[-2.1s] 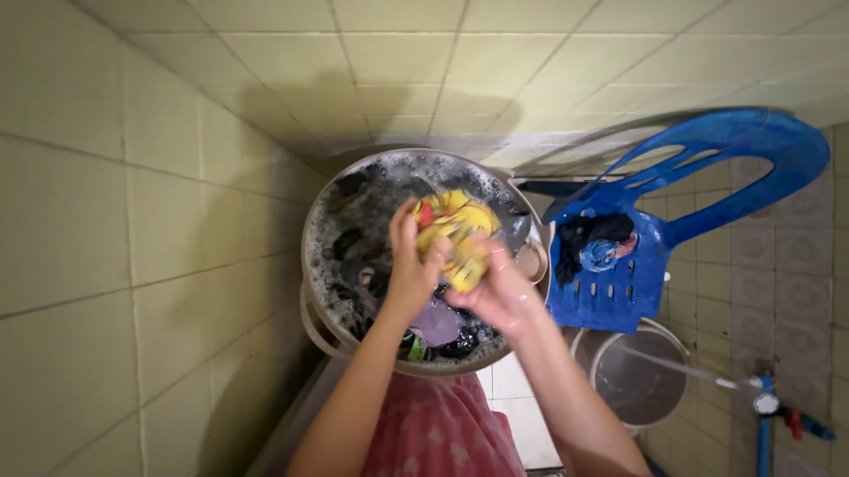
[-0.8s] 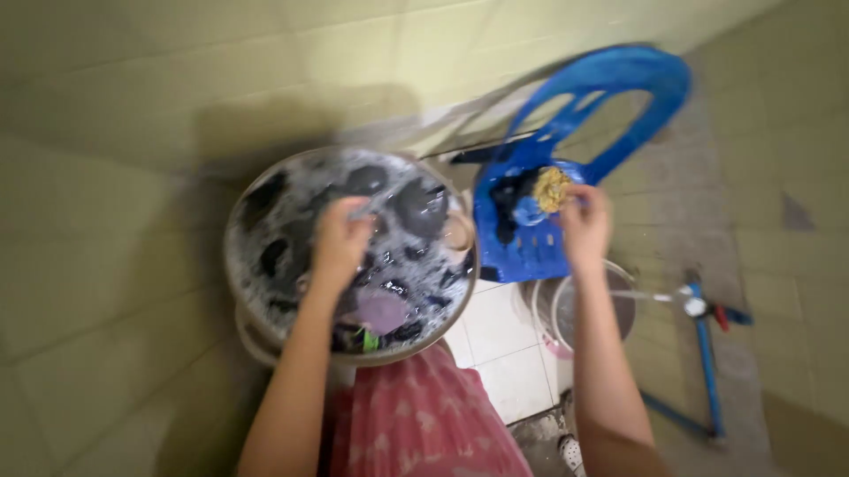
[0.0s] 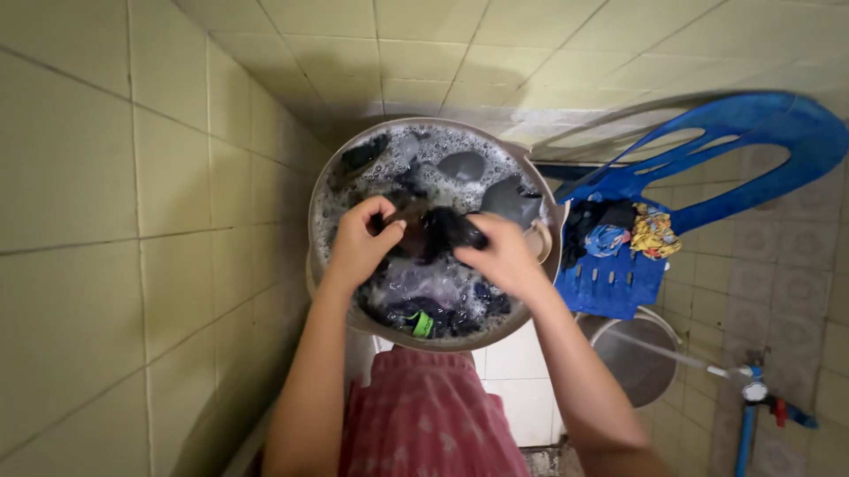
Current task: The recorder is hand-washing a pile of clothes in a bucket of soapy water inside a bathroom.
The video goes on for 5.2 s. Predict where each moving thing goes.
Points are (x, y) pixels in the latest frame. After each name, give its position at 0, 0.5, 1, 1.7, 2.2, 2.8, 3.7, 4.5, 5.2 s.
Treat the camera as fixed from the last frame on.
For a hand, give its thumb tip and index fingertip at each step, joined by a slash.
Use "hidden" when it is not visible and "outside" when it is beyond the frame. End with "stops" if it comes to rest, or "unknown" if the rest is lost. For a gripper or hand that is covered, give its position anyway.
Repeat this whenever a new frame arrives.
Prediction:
black garment: (435, 232) (482, 213) (430, 183) (467, 195) (433, 184) (420, 216) (479, 191) (443, 205) (508, 239)
left hand: (404, 224)/(388, 223) (403, 194)/(391, 161) (425, 224)/(416, 190) (481, 200)/(467, 181) (332, 167)/(329, 165) (393, 203)/(383, 194) (417, 178)/(414, 195) (439, 249)/(427, 198) (513, 254)/(493, 232)
right hand: (460, 254)/(462, 234) (557, 221)/(565, 190) (452, 232)/(448, 219) (452, 215)/(451, 201) (531, 167)/(541, 143) (446, 213)/(442, 215) (517, 138)/(518, 141) (446, 235)/(441, 220) (530, 214)/(507, 219)

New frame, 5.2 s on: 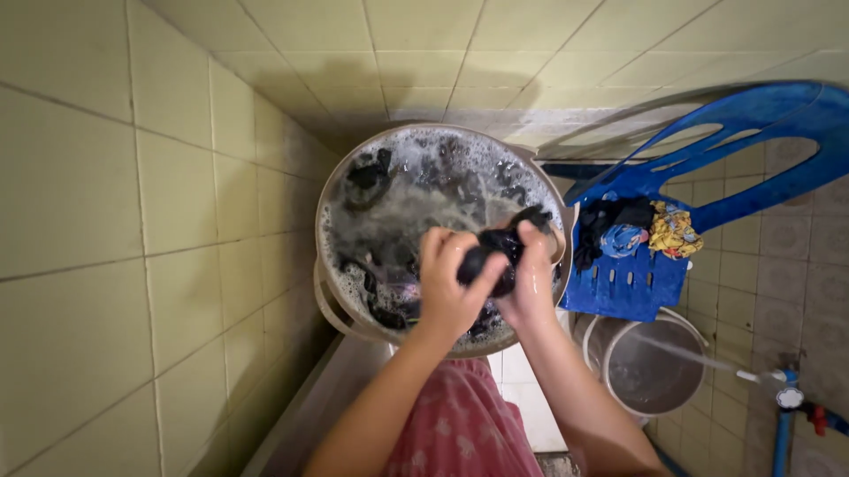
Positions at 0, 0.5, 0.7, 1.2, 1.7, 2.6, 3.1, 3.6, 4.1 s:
black garment: (491, 258) (536, 263) (676, 257) (660, 265) stops
dark olive garment: (367, 179) (367, 179) (382, 160) (427, 227) (429, 272) (443, 204) (428, 220) (556, 186) (444, 211)
grey garment: hidden hidden hidden hidden (376, 179) (376, 179) (376, 179) (409, 173) (422, 231)
left hand: (507, 268)/(485, 247) (509, 238)/(503, 226) (411, 186)/(399, 169) (459, 279)/(451, 260) (396, 218)/(404, 216) (405, 221)/(398, 205) (439, 229)/(415, 198) (407, 166)/(400, 160) (403, 225)/(392, 218)
right hand: (525, 226)/(502, 231) (576, 234)/(580, 247) (709, 228)/(726, 238) (438, 234)/(436, 211) (454, 281)/(437, 270) (492, 206)/(497, 183) (456, 250)/(473, 216) (599, 162)/(616, 142) (464, 225)/(457, 213)

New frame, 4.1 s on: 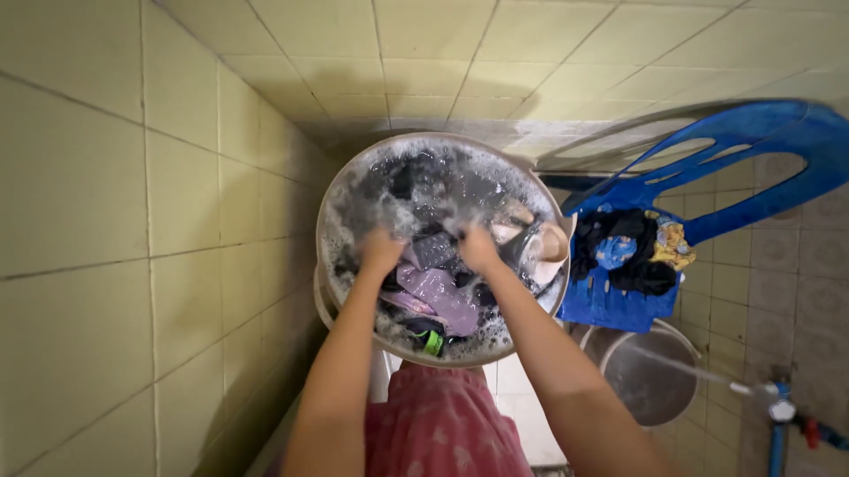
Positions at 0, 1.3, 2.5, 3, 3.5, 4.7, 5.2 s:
dark olive garment: (444, 228) (452, 251) (476, 263) (514, 298) (604, 251) stops
grey garment: (422, 246) (413, 246) (432, 238) (483, 279) (633, 265) stops
black and orange garment: hidden hidden hidden hidden hidden (440, 277) (561, 231)
left hand: (403, 241)/(392, 233) (444, 264)/(434, 241) (452, 225)/(480, 231) (524, 280)/(525, 265) (446, 271)/(452, 241) (413, 284)/(405, 269) (447, 219)/(447, 184)
right hand: (463, 242)/(457, 230) (461, 256)/(465, 244) (525, 281)/(514, 263) (583, 318)/(582, 306) (556, 262)/(563, 237) (455, 262)/(461, 240) (622, 243)/(648, 207)

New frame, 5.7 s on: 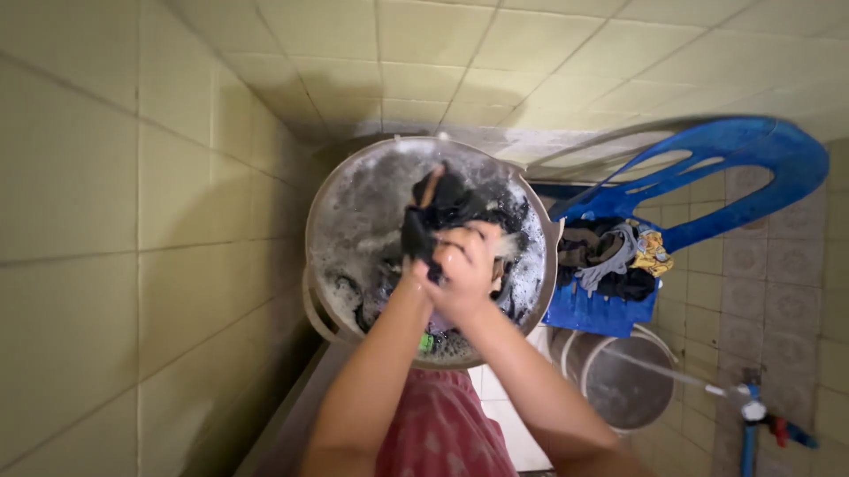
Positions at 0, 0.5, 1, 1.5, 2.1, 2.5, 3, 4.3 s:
black and orange garment: (438, 219) (415, 219) (418, 248) (480, 223) (533, 252) (583, 302) (784, 316) (611, 222)
left hand: (430, 198)/(440, 175) (357, 200)/(370, 200) (390, 246)/(357, 211) (448, 218)/(438, 161) (449, 196)/(480, 200) (525, 249)/(534, 262) (690, 306)/(668, 280) (374, 236)/(368, 224)
right hand: (420, 258)/(435, 247) (450, 205)/(454, 196) (431, 250)/(437, 241) (527, 228)/(531, 188) (523, 226)/(526, 226) (555, 295)/(568, 291) (827, 307)/(815, 310) (422, 266)/(423, 248)

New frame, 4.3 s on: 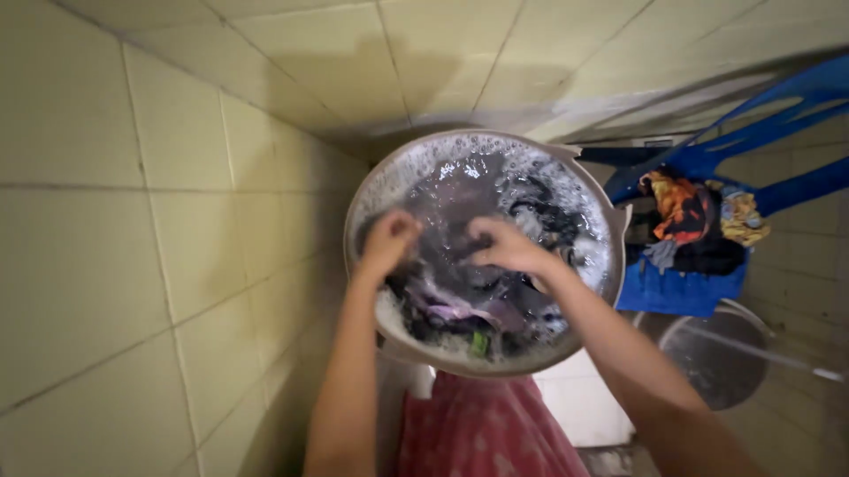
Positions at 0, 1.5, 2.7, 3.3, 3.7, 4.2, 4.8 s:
pink garment: (447, 238) (536, 232) (443, 183) (565, 190) (472, 202) (465, 200) (521, 209)
left hand: (422, 227)/(415, 215) (427, 189)/(459, 158) (436, 221)/(415, 192) (523, 229)/(538, 214) (423, 169)/(400, 139) (469, 243)/(466, 221) (528, 219)/(523, 191)
right hand: (476, 256)/(474, 236) (567, 251)/(546, 230) (464, 193)/(466, 182) (549, 210)/(549, 170) (510, 187)/(516, 163) (489, 233)/(484, 210) (527, 205)/(522, 180)

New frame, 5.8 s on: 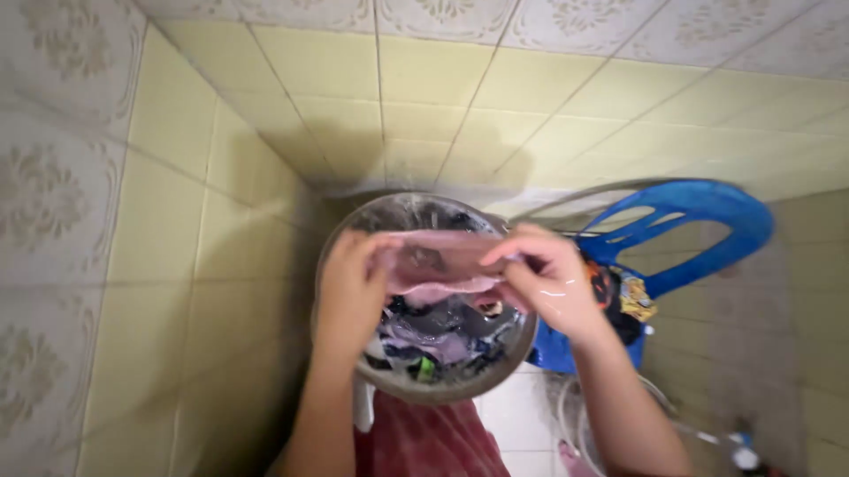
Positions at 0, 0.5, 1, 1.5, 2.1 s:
pink garment: (440, 262) (424, 271) (404, 250) (473, 227) (441, 297)
left hand: (388, 268)/(390, 248) (422, 270)/(427, 233) (379, 314)/(376, 289) (420, 272)/(409, 229) (449, 337)/(447, 288)
right hand: (510, 270)/(492, 264) (421, 272)/(412, 238) (422, 285)/(416, 276) (523, 263)/(513, 217) (470, 271)/(439, 274)

